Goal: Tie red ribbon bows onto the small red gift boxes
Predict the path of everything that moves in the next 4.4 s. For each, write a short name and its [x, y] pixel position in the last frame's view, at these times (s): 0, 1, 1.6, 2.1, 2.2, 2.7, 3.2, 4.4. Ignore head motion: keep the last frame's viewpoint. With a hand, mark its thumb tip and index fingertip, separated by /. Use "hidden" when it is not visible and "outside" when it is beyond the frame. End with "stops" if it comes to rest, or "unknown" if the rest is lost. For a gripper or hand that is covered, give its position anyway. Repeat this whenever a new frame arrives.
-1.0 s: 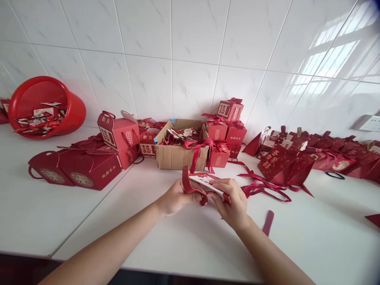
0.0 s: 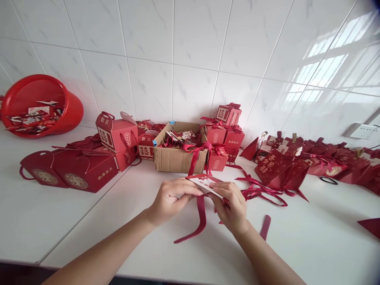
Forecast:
triangular red gift box with white card and strap: [208, 188] [205, 193] [203, 193] [207, 190] [207, 191] [214, 187] [218, 184] [213, 189]
left hand: [196, 194]/[203, 197] [199, 194]/[195, 193] [204, 203]/[199, 184] [177, 186]/[184, 206] [181, 187]/[191, 198] [181, 191]/[183, 197] [191, 197]/[199, 198] [198, 190]/[203, 185]
right hand: [213, 193]/[213, 191] [205, 207]/[208, 199] [207, 203]/[210, 204] [208, 194]/[211, 198] [208, 195]/[210, 199] [215, 187]/[217, 190] [219, 182]/[222, 184] [206, 195]/[209, 198]

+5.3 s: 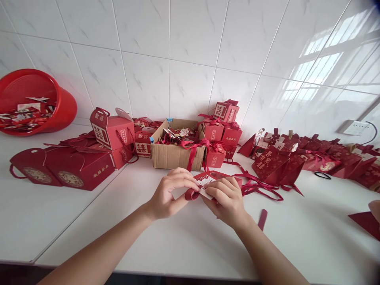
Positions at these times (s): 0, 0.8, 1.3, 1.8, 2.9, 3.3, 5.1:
triangular red gift box with white card and strap: [209, 184] [209, 181] [206, 182] [206, 182] [204, 180] [206, 178] [265, 152]
left hand: [196, 192]/[201, 194] [194, 190]/[204, 189] [193, 192]/[203, 194] [193, 194]/[203, 193] [192, 188]/[201, 190] [193, 186]/[200, 189] [191, 184]/[191, 175]
right hand: [203, 190]/[207, 194] [202, 192]/[206, 195] [203, 192]/[206, 194] [203, 192]/[205, 196] [204, 191]/[208, 198] [203, 190]/[206, 197] [247, 165]/[267, 160]

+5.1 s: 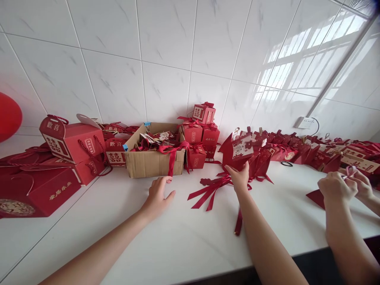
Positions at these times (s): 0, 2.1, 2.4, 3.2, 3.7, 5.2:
triangular red gift box with white card and strap: [239, 151] [227, 147] stops
small red gift box with rope handle: [74, 140] [115, 206] [161, 190] [164, 187] [160, 190] [160, 190]
long red satin ribbon: [215, 185] [215, 185] [212, 186] [213, 178] [216, 163] hidden
left hand: [173, 191]/[173, 182] [83, 184]/[83, 170] [150, 168]/[153, 163] [148, 172]/[147, 164] [146, 118]/[144, 121] [192, 136]/[188, 122]
right hand: [226, 165]/[243, 157] [221, 175]/[214, 171] [208, 187]/[198, 178] unknown

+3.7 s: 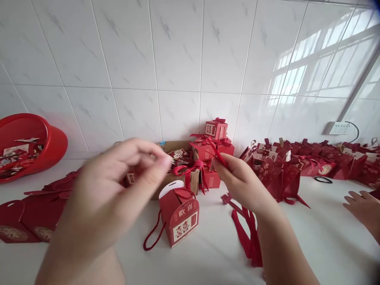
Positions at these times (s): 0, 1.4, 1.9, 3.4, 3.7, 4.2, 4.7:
long red satin ribbon: [240, 210] hidden hidden [197, 228] [187, 228] [193, 232] [206, 237]
left hand: [164, 155]/[162, 156] [209, 163]/[203, 146] [198, 156]/[195, 151] [206, 162]/[203, 158] [201, 158]/[197, 157] [178, 195]/[180, 194] [192, 183]/[195, 174]

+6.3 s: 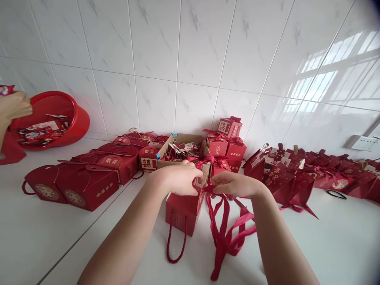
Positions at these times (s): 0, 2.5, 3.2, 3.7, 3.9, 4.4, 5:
long red satin ribbon: [221, 222] [218, 225] [216, 225] [215, 224] [214, 223] [216, 206] [224, 190]
right hand: [215, 192]/[216, 195] [205, 196]/[217, 195] [205, 194]/[216, 195] [204, 194]/[215, 195] [206, 192]/[212, 196] [213, 166]/[207, 171] [268, 139]/[262, 147]

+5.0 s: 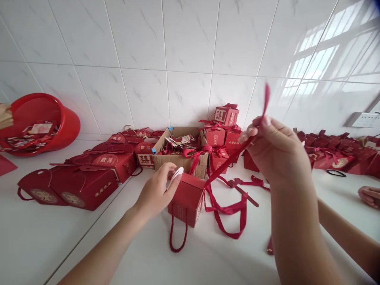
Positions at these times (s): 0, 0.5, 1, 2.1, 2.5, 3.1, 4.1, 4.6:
small red gift box with rope handle: [186, 199] [186, 201] [184, 204] [184, 204] [183, 206] [184, 206] [187, 203] [189, 204]
long red satin ribbon: [218, 178] [211, 196] [209, 202] [209, 204] [209, 205] [208, 205] [207, 202] [193, 180]
left hand: [180, 174]/[178, 173] [173, 173]/[175, 174] [170, 174]/[174, 171] [173, 173]/[177, 169] [173, 170]/[171, 186] [175, 171]/[174, 183] [172, 174]/[172, 181] [134, 165]/[136, 171]
right hand: [262, 119]/[256, 128] [191, 162]/[198, 171] [187, 171]/[194, 176] [184, 177]/[191, 182] [183, 179]/[190, 184] [183, 180]/[189, 184] [185, 169]/[192, 180] [205, 208]/[211, 186]

